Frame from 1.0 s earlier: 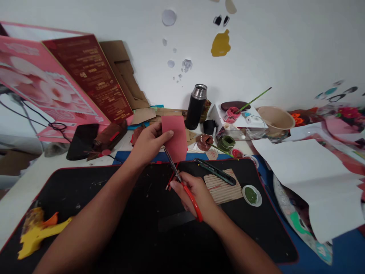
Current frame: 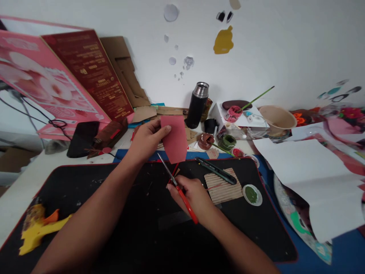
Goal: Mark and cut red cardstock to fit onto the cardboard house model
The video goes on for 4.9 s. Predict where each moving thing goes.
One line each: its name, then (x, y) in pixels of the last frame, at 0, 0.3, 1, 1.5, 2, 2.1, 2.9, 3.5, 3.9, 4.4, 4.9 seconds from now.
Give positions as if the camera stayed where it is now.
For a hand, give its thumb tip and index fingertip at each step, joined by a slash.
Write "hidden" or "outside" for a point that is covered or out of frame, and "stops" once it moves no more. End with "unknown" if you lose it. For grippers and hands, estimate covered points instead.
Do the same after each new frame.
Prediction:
red cardstock piece with brown back: (175, 139) (168, 134) (161, 125) (130, 153) (137, 179) (137, 172) (139, 140) (141, 139) (138, 141) (140, 140) (130, 140)
scissors with red and yellow handles: (176, 185) (175, 187) (160, 203) (153, 213) stops
cardboard house model: (137, 135) (137, 135) (137, 135) (137, 135) (137, 135) (137, 135) (135, 152) (139, 153) (139, 153) (141, 153) (141, 138)
left hand: (174, 126)/(175, 125) (167, 121)/(168, 123) (157, 112)/(159, 114) (129, 138)/(135, 137) (136, 167)/(145, 164) (126, 155)/(137, 152) (135, 155)/(135, 151) (139, 156)/(137, 150) (139, 157)/(137, 151) (141, 155)/(137, 151) (137, 155)/(134, 151)
right hand: (168, 187)/(172, 194) (162, 192)/(168, 196) (147, 221)/(161, 207) (151, 214)/(153, 204) (140, 171)/(151, 171) (139, 166)/(154, 170) (143, 141)/(151, 150) (146, 138)/(154, 148) (143, 140)/(153, 149) (142, 139)/(152, 149) (140, 144)/(143, 145)

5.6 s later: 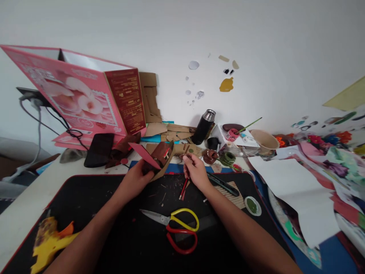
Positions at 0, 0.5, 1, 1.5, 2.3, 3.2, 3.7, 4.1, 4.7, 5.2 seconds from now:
red cardstock piece with brown back: (145, 155) (160, 164) (174, 161) (178, 160) (181, 158) (178, 161) (179, 162) (178, 165) (178, 166) (175, 167)
cardboard house model: (161, 157) (178, 170) (187, 171) (191, 169) (171, 179) (166, 176) (167, 178) (168, 181) stops
left hand: (155, 172)/(156, 165) (169, 185)/(173, 175) (172, 172)/(169, 165) (182, 178)/(184, 174) (176, 169)/(171, 161) (164, 162)/(174, 162) (165, 164)/(173, 165) (169, 167)/(171, 173) (170, 169)/(171, 177) (168, 169)/(168, 176)
right hand: (183, 155)/(182, 158) (194, 152)/(191, 165) (199, 154)/(198, 169) (201, 157)/(196, 171) (186, 167)/(187, 162) (181, 163)/(183, 168) (179, 167)/(187, 172) (177, 168)/(187, 174) (178, 171)/(184, 174) (175, 171)/(187, 177)

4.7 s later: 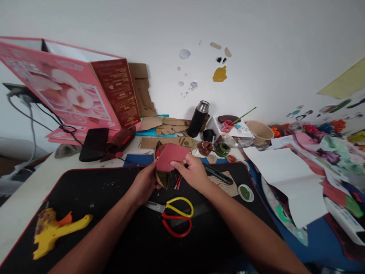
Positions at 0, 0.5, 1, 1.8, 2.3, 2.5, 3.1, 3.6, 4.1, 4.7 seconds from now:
red cardstock piece with brown back: (172, 157) (169, 158) (170, 161) (170, 157) (155, 157) (168, 158) (159, 157) (164, 157) (166, 159) (163, 158)
cardboard house model: (162, 173) (159, 172) (160, 174) (162, 168) (157, 148) (164, 147) (167, 148) (170, 147) stops
left hand: (164, 160)/(165, 168) (161, 160)/(162, 167) (161, 161)/(162, 169) (164, 170)/(165, 165) (160, 168)/(161, 164) (165, 169)/(165, 167) (165, 169)/(165, 171) (169, 170)/(167, 169) stops
right hand: (172, 161)/(178, 165) (169, 162)/(181, 167) (170, 165)/(180, 171) (171, 161)/(181, 166) (173, 166)/(174, 167) (168, 168)/(168, 170) (164, 169)/(170, 179) (168, 170)/(176, 177) (170, 171)/(177, 178) (171, 171)/(181, 179)

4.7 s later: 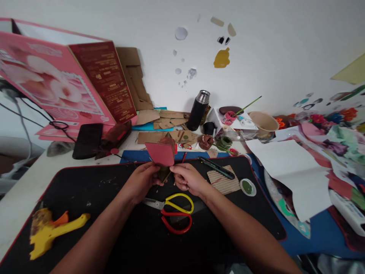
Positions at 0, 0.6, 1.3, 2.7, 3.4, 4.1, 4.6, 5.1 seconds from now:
red cardstock piece with brown back: (160, 154) (160, 152) (162, 151) (170, 153) (168, 150) (162, 149) (156, 150) (166, 152)
cardboard house model: (168, 143) (168, 143) (166, 139) (164, 168) (162, 167) (165, 165) (167, 147) (167, 141)
right hand: (169, 168)/(179, 176) (170, 166)/(179, 175) (171, 163)/(177, 173) (174, 157)/(179, 161) (173, 155)/(174, 155) (175, 150)/(177, 152) (173, 162)/(178, 164) (175, 159)/(177, 161)

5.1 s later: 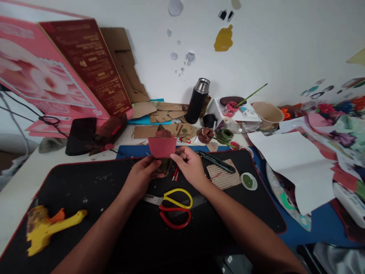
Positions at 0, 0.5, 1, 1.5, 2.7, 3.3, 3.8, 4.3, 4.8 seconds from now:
red cardstock piece with brown back: (163, 147) (171, 147) (172, 146) (172, 144) (179, 156) (185, 159) (185, 159) (183, 157) (176, 153)
cardboard house model: (163, 135) (160, 141) (157, 142) (159, 141) (163, 141) (167, 145) (168, 146) (164, 144) (156, 141)
left hand: (165, 162)/(163, 156) (165, 160)/(159, 152) (162, 161)/(156, 155) (162, 159)/(161, 155) (159, 157)/(160, 146) (164, 161)/(160, 145) (164, 161)/(162, 148) (159, 159)/(157, 147) (155, 157)/(147, 142)
right hand: (172, 154)/(175, 156) (173, 153)/(176, 155) (171, 154)/(177, 158) (172, 154)/(176, 158) (162, 160)/(165, 163) (166, 159)/(168, 163) (164, 159)/(165, 158) (164, 160)/(170, 170) (190, 150)/(193, 161)

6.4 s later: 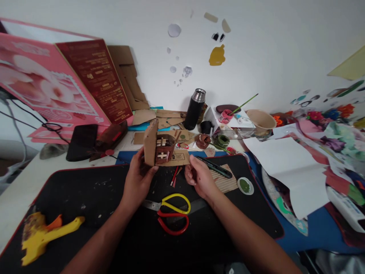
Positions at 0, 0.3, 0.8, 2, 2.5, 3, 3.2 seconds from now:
red cardstock piece with brown back: (176, 158) (177, 158) (175, 157) (160, 140) (157, 138) (160, 140) (160, 141)
cardboard house model: (161, 148) (163, 149) (157, 147) (133, 140) (131, 141) (133, 141) (134, 141)
red pencil: (175, 176) (175, 176) (175, 176) (171, 176) (185, 159) (196, 166) (203, 153)
left hand: (158, 164)/(147, 148) (160, 166)/(150, 149) (156, 162)/(147, 152) (138, 154)/(130, 148) (133, 152)/(134, 147) (138, 154)/(133, 148) (139, 154)/(132, 148)
right hand: (191, 154)/(190, 167) (189, 155)/(189, 167) (190, 153)/(188, 171) (177, 175)/(176, 175) (182, 164)/(185, 162) (188, 161)/(193, 174) (201, 143)/(197, 157)

